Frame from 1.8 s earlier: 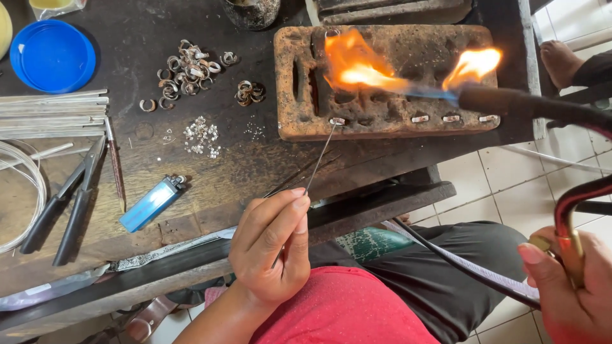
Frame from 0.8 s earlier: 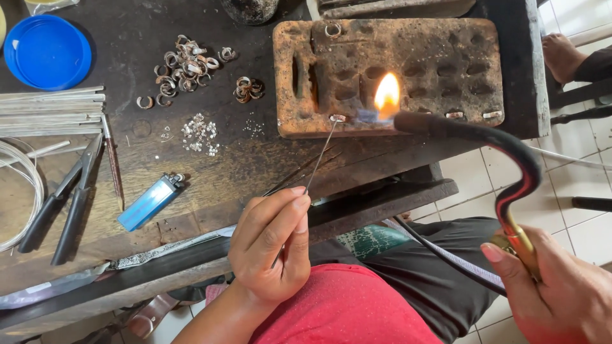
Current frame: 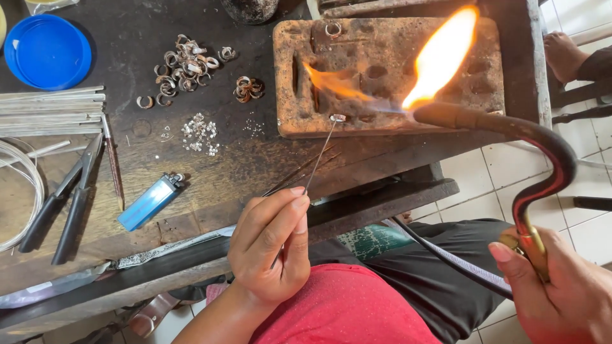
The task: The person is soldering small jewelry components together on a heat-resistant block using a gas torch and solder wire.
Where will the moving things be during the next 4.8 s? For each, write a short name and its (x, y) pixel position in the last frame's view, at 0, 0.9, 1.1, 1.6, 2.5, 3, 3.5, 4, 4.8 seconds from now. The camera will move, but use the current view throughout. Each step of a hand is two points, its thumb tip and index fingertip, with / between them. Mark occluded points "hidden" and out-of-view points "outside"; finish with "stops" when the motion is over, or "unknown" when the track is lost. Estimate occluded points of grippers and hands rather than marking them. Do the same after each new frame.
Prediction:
gas torch with curved black neck and brass handle: (564, 164) (502, 176) (535, 169) (508, 175) (505, 175) (499, 177) (534, 171) (522, 172) (527, 173)
right hand: (504, 247)/(510, 259) (479, 258)/(486, 245) (493, 250)/(502, 239) (482, 254)/(489, 246) (481, 254)/(491, 243) (478, 257)/(484, 238) (488, 252)/(507, 249) (486, 253)/(501, 243) (486, 253)/(496, 238)

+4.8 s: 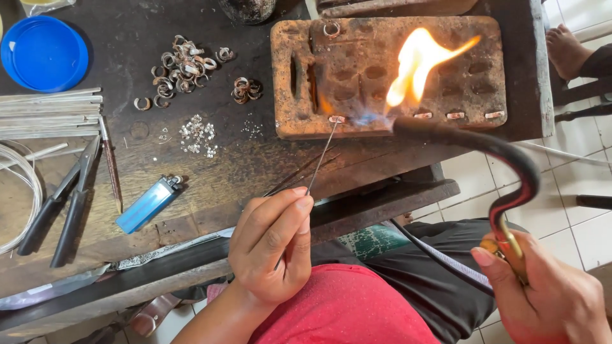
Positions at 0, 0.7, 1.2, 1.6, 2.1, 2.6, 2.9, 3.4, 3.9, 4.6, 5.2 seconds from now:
gas torch with curved black neck and brass handle: (529, 174) (527, 173) (529, 173) (510, 176) (511, 177) (502, 179) (505, 176) (508, 177) (513, 175) (511, 174) (590, 150)
right hand: (487, 254)/(497, 239) (486, 253)/(497, 240) (486, 252)/(498, 241) (479, 256)/(489, 239) (482, 255)/(491, 240) (475, 256)/(483, 242) (477, 255)/(487, 242) (478, 253)/(488, 243) (480, 253)/(495, 245) (476, 256)/(488, 251) (484, 239)/(486, 239)

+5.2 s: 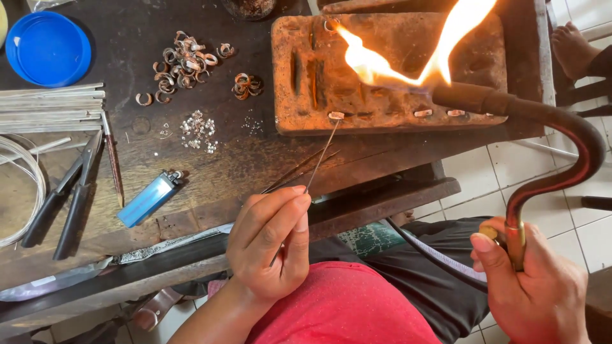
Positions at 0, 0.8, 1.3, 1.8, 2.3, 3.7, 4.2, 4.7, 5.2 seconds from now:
gas torch with curved black neck and brass handle: (592, 148) (568, 152) (493, 146) (526, 138) (552, 137) (577, 119) (581, 122) (590, 167) (592, 161)
thin metal soldering rod: (319, 161) (320, 160) (324, 157) (328, 143) (320, 167) (291, 78) (295, 82) (378, 164) (393, 165)
small silver ring: (337, 116) (337, 116) (337, 116) (348, 111) (348, 113) (334, 21) stops
left hand: (301, 212)/(305, 200) (308, 204)/(312, 190) (312, 200)/(318, 186) (311, 187)/(319, 174) (302, 208)/(310, 195) (295, 78)/(307, 60) (289, 92)/(302, 68) (349, 210)/(360, 195) (367, 207)/(375, 191)
right hand: (484, 238)/(486, 238) (479, 240)/(483, 239) (461, 238)/(465, 241) (475, 233)/(477, 240) (480, 238)/(483, 238) (491, 225)/(493, 229) (503, 229)/(505, 238) (560, 255)/(562, 254) (561, 251)/(569, 256)

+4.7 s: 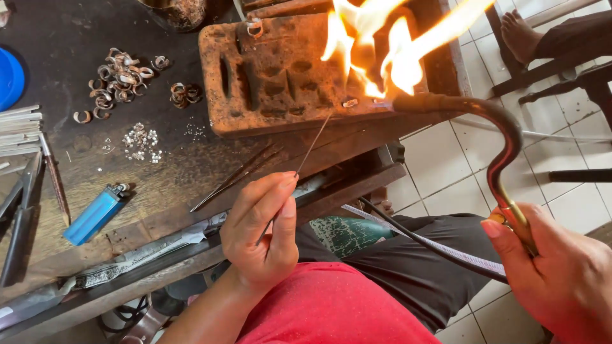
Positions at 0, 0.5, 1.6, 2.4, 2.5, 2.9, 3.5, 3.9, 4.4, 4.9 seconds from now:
gas torch with curved black neck and brass handle: (513, 138) (514, 132) (525, 130) (517, 137) (516, 137) (567, 123) (520, 139) (526, 137) (526, 137) (531, 134)
thin metal soldering rod: (308, 153) (321, 153) (333, 150) (333, 148) (333, 148) (333, 147) (333, 149) (334, 148) (332, 150) (328, 151)
left hand: (286, 200)/(293, 184) (301, 195)/(306, 179) (313, 198)/(318, 183) (317, 195)/(322, 181) (316, 196)/(321, 181) (316, 195)/(321, 180) (317, 194)/(322, 181) (318, 194)/(324, 182) (315, 195)/(321, 182) (313, 196)/(318, 183)
right hand: (497, 222)/(502, 221) (499, 219)/(507, 223) (491, 224)/(504, 233) (488, 225)/(508, 240) (487, 226)/(503, 236) (502, 219)/(512, 228) (489, 227)/(500, 234) (490, 227)/(497, 228) stops

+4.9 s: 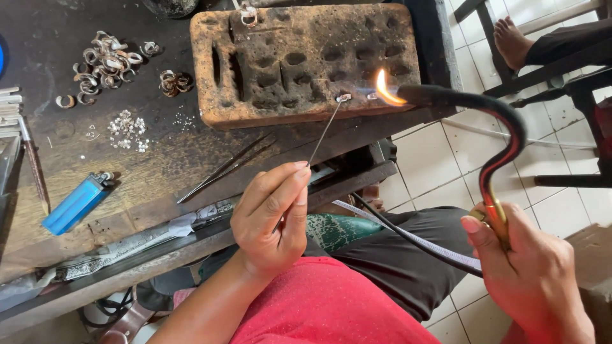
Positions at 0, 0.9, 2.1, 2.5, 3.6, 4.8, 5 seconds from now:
gas torch with curved black neck and brass handle: (517, 134) (530, 131) (499, 150) (517, 147) (516, 136) (505, 143) (505, 143)
right hand: (473, 225)/(479, 225) (472, 225)/(480, 229) (461, 230)/(469, 231) (470, 229)/(475, 225) stops

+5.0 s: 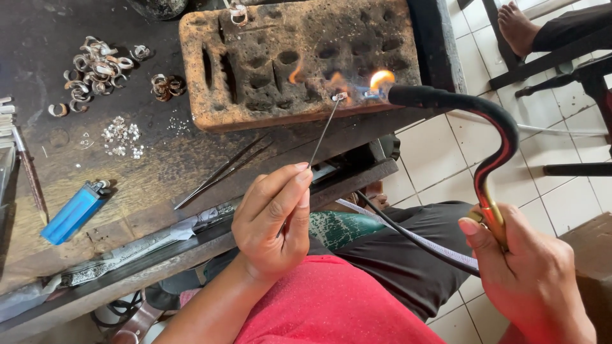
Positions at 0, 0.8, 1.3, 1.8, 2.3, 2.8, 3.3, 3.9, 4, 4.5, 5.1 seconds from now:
gas torch with curved black neck and brass handle: (510, 137) (552, 125) (504, 145) (507, 144) (512, 134) (509, 138) (503, 137) (503, 140) (499, 140) (503, 139) (510, 137)
right hand: (472, 227)/(476, 224) (486, 222)/(492, 222) (471, 230)/(480, 230) (468, 227)/(473, 221) (464, 220)/(467, 230) (465, 225)/(467, 228) (462, 222)/(464, 230) (462, 225)/(462, 229) (460, 225)/(462, 227) (462, 223)/(464, 232) (463, 223)/(465, 226)

